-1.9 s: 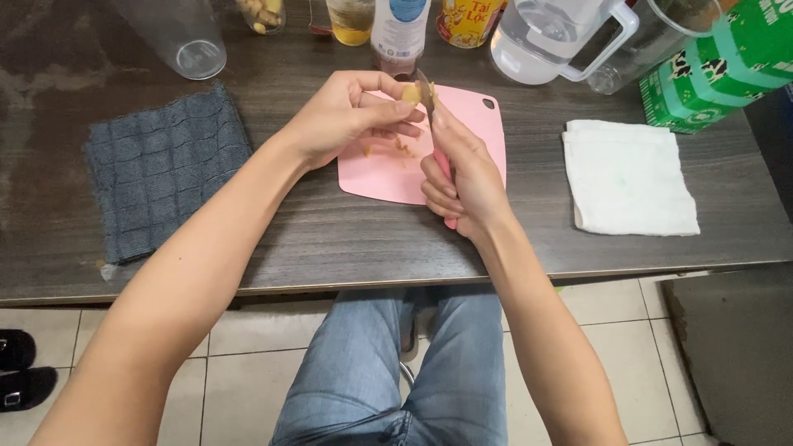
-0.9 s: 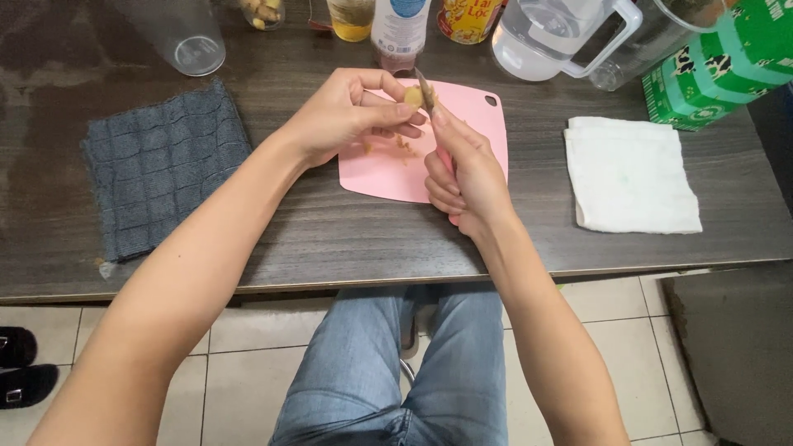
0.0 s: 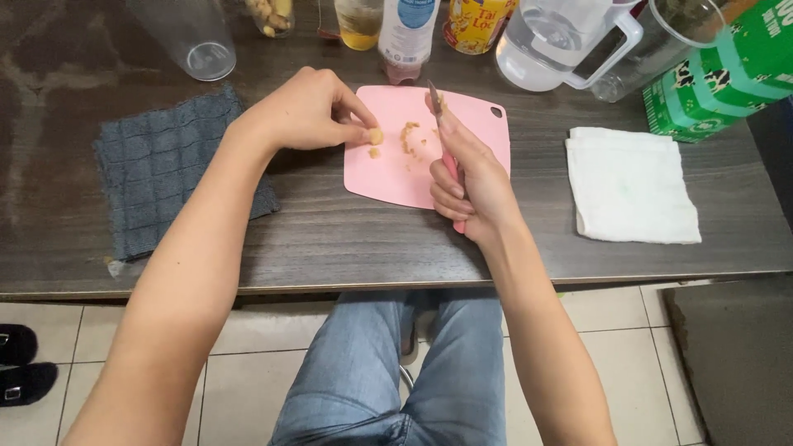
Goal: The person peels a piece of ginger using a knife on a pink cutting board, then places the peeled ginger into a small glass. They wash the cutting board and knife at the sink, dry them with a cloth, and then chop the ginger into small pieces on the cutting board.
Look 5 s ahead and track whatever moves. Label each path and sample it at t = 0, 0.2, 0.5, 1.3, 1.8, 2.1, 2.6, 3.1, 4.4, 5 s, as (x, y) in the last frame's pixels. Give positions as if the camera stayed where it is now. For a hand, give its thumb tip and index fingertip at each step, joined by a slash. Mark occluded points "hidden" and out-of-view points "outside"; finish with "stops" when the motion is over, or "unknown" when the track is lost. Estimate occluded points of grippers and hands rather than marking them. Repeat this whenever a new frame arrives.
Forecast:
pink-handled knife: (446, 156) (447, 154) (447, 153) (485, 133) (497, 112) (495, 107) (503, 106) (506, 106) (483, 119) (481, 118)
left hand: (376, 142)/(376, 136) (358, 120)/(376, 127) (374, 108)/(385, 111) (380, 100)/(391, 97) (386, 111)/(395, 109) (389, 110)/(398, 108) (382, 102)/(396, 96) (380, 112)/(395, 104) (345, 51)/(361, 40) (315, 39)/outside
right hand: (443, 118)/(422, 95) (443, 119)/(421, 95) (442, 122)/(422, 97) (473, 156)/(453, 126) (465, 127)/(472, 150) (458, 130)/(460, 141) (460, 142)/(458, 123) (464, 135)/(464, 129) stops

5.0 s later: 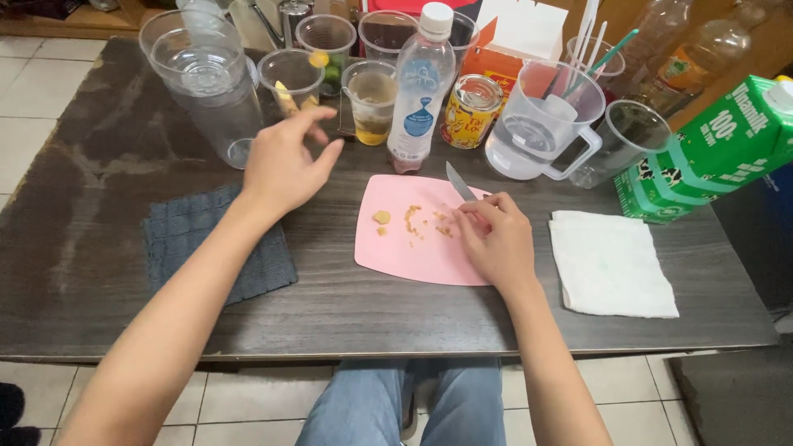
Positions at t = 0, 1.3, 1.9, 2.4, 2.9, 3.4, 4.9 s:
pink-handled knife: (473, 203) (470, 206) (472, 204) (475, 203) (475, 202) (471, 206) (447, 223)
plastic bottle with blue drop label: (419, 97) (306, 88) (306, 96) stops
small clear glass: hidden (417, 114) (417, 114) (415, 108) (366, 172) hidden (352, 205)
left hand: (337, 143)/(334, 116) (335, 104)/(266, 31) (399, 123)/(402, 114) (407, 135)/(410, 124) (360, 186)/(355, 183) (372, 226)/(383, 205) (376, 222)/(377, 164)
right hand: (460, 216)/(460, 213) (452, 224)/(452, 218) (455, 217)/(460, 218) (459, 216)/(463, 217) (462, 216)/(464, 213) (467, 220)/(460, 213) (449, 231)/(438, 227)

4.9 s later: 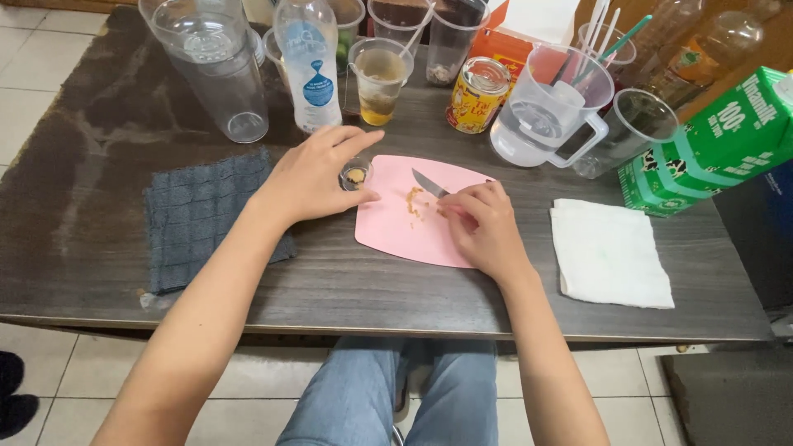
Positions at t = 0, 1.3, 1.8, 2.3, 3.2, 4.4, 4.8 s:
pink-handled knife: (449, 202) (437, 210) stops
small clear glass: (354, 176) (307, 179) (307, 179) (307, 179) (307, 179) (307, 179) hidden
plastic cup of tea: (379, 81) (379, 81) (379, 81) (379, 81) (379, 81) (385, 89) (399, 102)
left hand: (377, 198)/(381, 140) (370, 198)/(386, 177) (376, 204)/(381, 192) (390, 249)/(402, 230) (396, 247)/(390, 224) (391, 188)/(385, 197) (386, 181)/(386, 188)
right hand: (450, 211)/(439, 207) (445, 231)/(433, 207) (440, 210)/(438, 197) (450, 249)/(440, 227) (482, 242)/(487, 235) (376, 97)/(423, 18) (386, 119)/(444, 34)

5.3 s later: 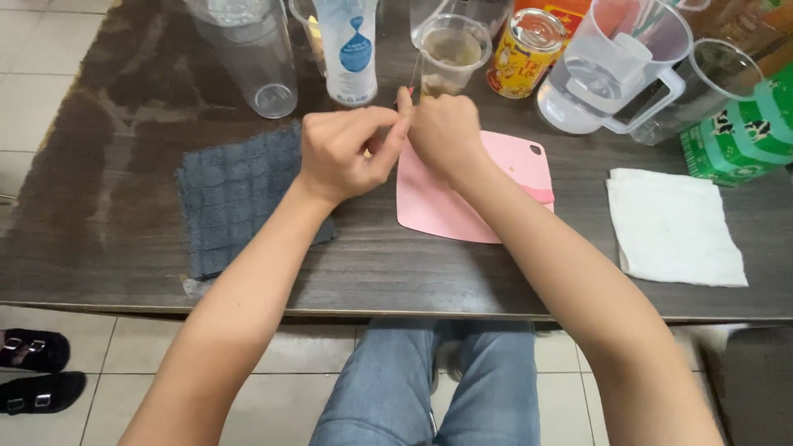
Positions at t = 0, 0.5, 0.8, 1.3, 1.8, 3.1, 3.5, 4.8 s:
tea bag with red tag: (441, 82) (437, 76) (434, 76) (441, 54) (450, 38) (448, 34) (444, 52) hidden
right hand: (419, 120)/(408, 106) (410, 115)/(410, 97) (405, 117)/(408, 100) outside outside outside outside unknown

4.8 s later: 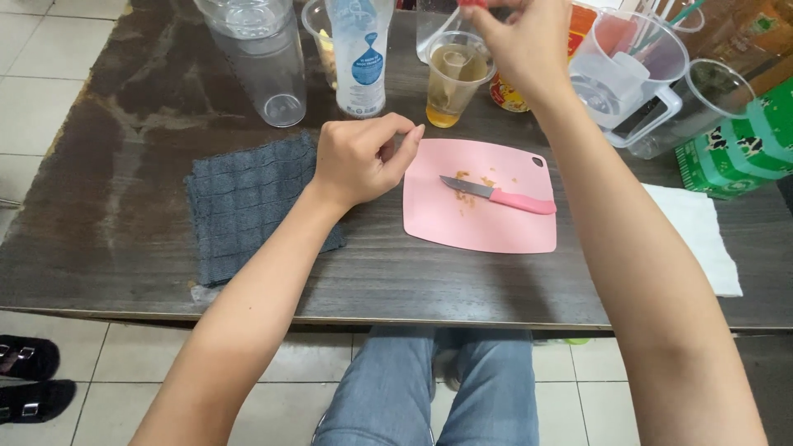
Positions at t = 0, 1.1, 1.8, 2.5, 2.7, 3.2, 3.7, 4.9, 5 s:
pink-handled knife: (497, 196) (497, 196) (507, 199) (555, 192) (577, 208) outside outside hidden hidden
pink cutting board: (480, 196) (480, 196) (489, 198) (501, 213) (512, 240) (786, 340) outside hidden hidden
left hand: (416, 128)/(409, 142) (416, 124)/(410, 138) (451, 205)/(448, 180) (442, 203)/(422, 186) (458, 225)/(443, 209) (688, 291)/(663, 273) outside outside outside

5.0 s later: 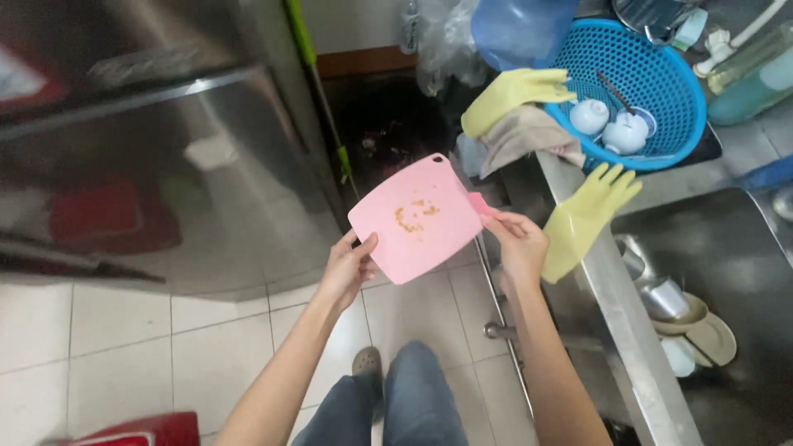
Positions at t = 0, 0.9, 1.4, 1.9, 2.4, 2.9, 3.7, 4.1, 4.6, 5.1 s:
pink-handled knife: (477, 202) (416, 90) (400, 89) (387, 77) (409, 66) (539, 75) hidden hidden hidden hidden
pink cutting board: (415, 218) (386, 86) (371, 72) (367, 64) (354, 60) (444, 51) (753, 259) outside outside outside
left hand: (379, 234)/(376, 227) (376, 96)/(364, 101) (368, 85)/(357, 86) (370, 76)/(360, 71) (350, 80)/(339, 85) (409, 58)/(402, 63) (741, 215)/(736, 221) outside outside outside
right hand: (480, 217)/(494, 213) (420, 100)/(419, 95) (406, 101)/(403, 94) (401, 91)/(400, 90) (418, 78)/(420, 73) (542, 90)/(548, 78) outside/(784, 292) outside outside outside

